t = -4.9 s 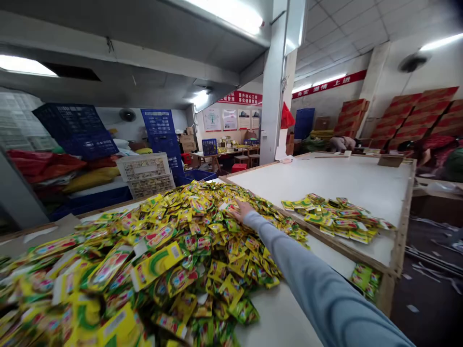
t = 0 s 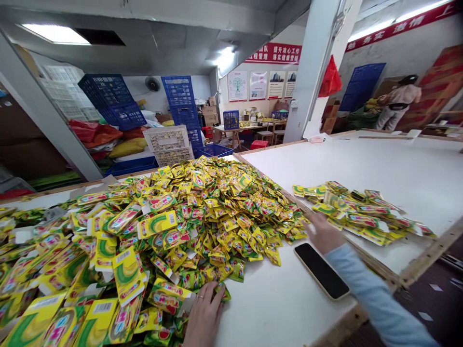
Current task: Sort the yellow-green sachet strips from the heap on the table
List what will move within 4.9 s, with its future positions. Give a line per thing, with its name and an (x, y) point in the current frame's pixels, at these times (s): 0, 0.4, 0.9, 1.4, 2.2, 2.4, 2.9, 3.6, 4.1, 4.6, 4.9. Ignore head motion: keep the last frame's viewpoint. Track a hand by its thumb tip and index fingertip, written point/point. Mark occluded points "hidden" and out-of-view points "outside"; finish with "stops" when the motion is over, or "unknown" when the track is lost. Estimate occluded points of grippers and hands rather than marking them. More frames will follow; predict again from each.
bunch of yellow-green sachets: hidden (230, 266) (237, 295) (241, 314) (231, 296) (236, 311) hidden hidden hidden hidden hidden
small yellow-green carton: (171, 296) (171, 296) (171, 296) (171, 296) (224, 326) (230, 332) (235, 332) (335, 198) hidden hidden hidden
bunch of yellow-green sachets: hidden hidden hidden hidden hidden hidden hidden hidden (176, 289) (212, 298) (245, 276)
left hand: (220, 302)/(224, 288) (222, 274)/(226, 262) (227, 288)/(235, 286) (223, 311)/(226, 300) (250, 339)/(240, 323) outside/(241, 326) outside/(251, 296) (189, 290)/(187, 279) (181, 289)/(183, 303) (214, 303)/(214, 286) (186, 255)/(187, 233)
right hand: (303, 222)/(303, 220) (238, 275)/(237, 259) (240, 294)/(241, 285) (239, 311)/(238, 310) (227, 306)/(226, 297) (237, 319)/(229, 317) (250, 344)/outside (324, 195)/(319, 197) (214, 254)/(214, 254) (213, 290)/(215, 264) (240, 283)/(241, 285)

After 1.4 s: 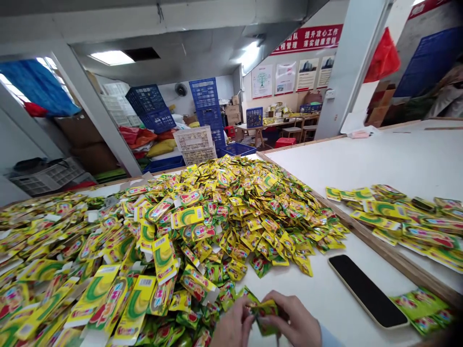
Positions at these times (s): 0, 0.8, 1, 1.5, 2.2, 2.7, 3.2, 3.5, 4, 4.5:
bunch of yellow-green sachets: (265, 315) (258, 295) (262, 312) hidden hidden hidden hidden hidden hidden hidden
small yellow-green carton: (198, 284) (250, 323) (255, 331) (261, 332) (388, 205) hidden hidden hidden hidden hidden
bunch of yellow-green sachets: hidden hidden hidden hidden hidden (203, 278) (236, 293) (271, 279) (265, 274) hidden
left hand: (247, 308)/(250, 298) (277, 343)/(266, 324) outside/(266, 327) outside/(276, 300) (214, 281)/(212, 270) (208, 279)/(209, 292) (239, 298)/(238, 282) (212, 248)/(213, 227) (232, 267)/(252, 260) unknown
right hand: (264, 312)/(263, 310) (254, 304)/(253, 295) (264, 320)/(255, 315) outside (372, 200)/(364, 203) (238, 250)/(238, 251) (239, 285)/(240, 261) (266, 284)/(265, 286) (268, 295)/(266, 286) unknown

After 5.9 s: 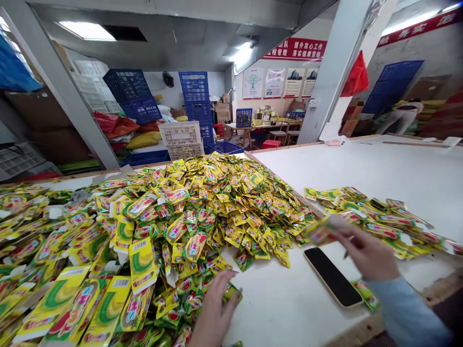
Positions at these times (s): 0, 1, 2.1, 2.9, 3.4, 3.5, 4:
bunch of yellow-green sachets: (230, 292) (234, 300) (265, 288) (248, 304) hidden hidden hidden
small yellow-green carton: hidden hidden (209, 272) (238, 324) (280, 283) (313, 230) hidden
left hand: (241, 297)/(239, 271) (228, 296)/(235, 285) (213, 275)/(206, 267) (250, 343)/(243, 277) (261, 309)/(250, 270) (236, 276)/(229, 264) (226, 276)/(224, 271)
right hand: (330, 235)/(326, 236) (242, 291)/(240, 294) (260, 290)/(262, 285) (258, 313)/(248, 304) (294, 270)/(291, 274) (324, 229)/(321, 231) (245, 264)/(237, 261)

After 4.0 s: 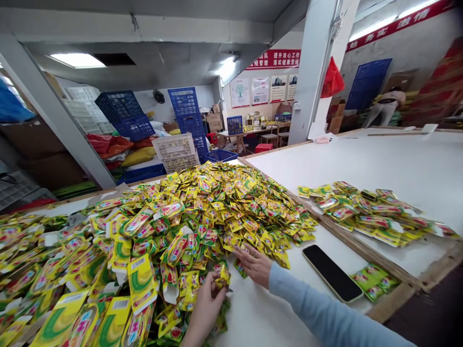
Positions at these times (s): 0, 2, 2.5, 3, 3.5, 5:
bunch of yellow-green sachets: (221, 277) (249, 270) (248, 315) hidden hidden hidden
small yellow-green carton: hidden hidden (239, 332) (275, 295) hidden hidden
bunch of yellow-green sachets: hidden hidden (230, 274) (230, 274) (233, 269) (254, 266)
small yellow-green carton: (142, 280) (142, 280) (142, 280) (142, 280) (142, 280) (237, 307)
right hand: (244, 270)/(237, 268) (250, 274)/(248, 264) (256, 321)/(246, 311) (286, 279)/(284, 280) (278, 244)/(277, 241) (253, 268)/(251, 264)

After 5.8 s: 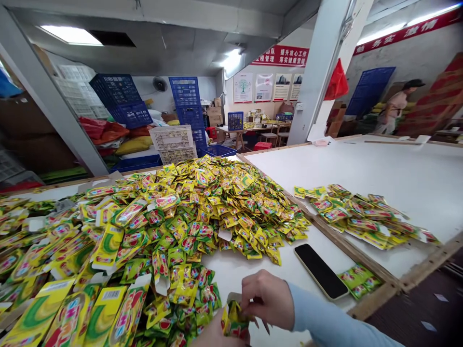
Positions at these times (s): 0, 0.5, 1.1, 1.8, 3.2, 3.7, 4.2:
small yellow-green carton: (234, 327) (252, 336) hidden hidden hidden hidden hidden
bunch of yellow-green sachets: hidden hidden hidden (221, 269) hidden hidden (238, 265)
small yellow-green carton: hidden hidden hidden hidden (155, 268) (174, 269) (201, 286)
left hand: outside/(242, 328) outside/(265, 328) (235, 253)/(236, 246) (218, 267)/(215, 261) (145, 290)/(169, 267) (165, 268)/(172, 251) (204, 272)/(213, 276)
right hand: (249, 309)/(245, 315) (257, 325)/(249, 335) (303, 228)/(295, 221) (258, 262)/(251, 246) unknown

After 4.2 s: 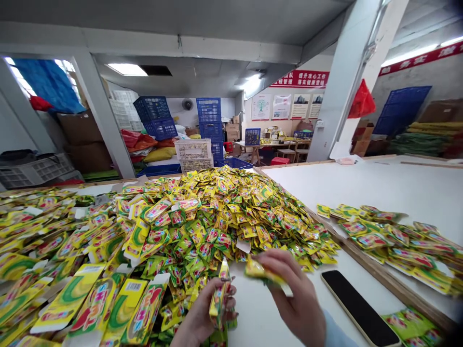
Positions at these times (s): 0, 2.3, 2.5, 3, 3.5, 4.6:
bunch of yellow-green sachets: hidden hidden hidden (287, 304) (264, 308) (295, 312)
left hand: (223, 279)/(232, 285) (267, 329)/(265, 306) (264, 286)/(261, 280) (283, 319)/(276, 298) (252, 297)/(252, 294) (233, 283)/(230, 270)
right hand: (270, 286)/(261, 268) (283, 252)/(288, 242) (283, 283)/(285, 260) (308, 289)/(305, 294) (272, 303)/(276, 319) (296, 311)/(290, 311)

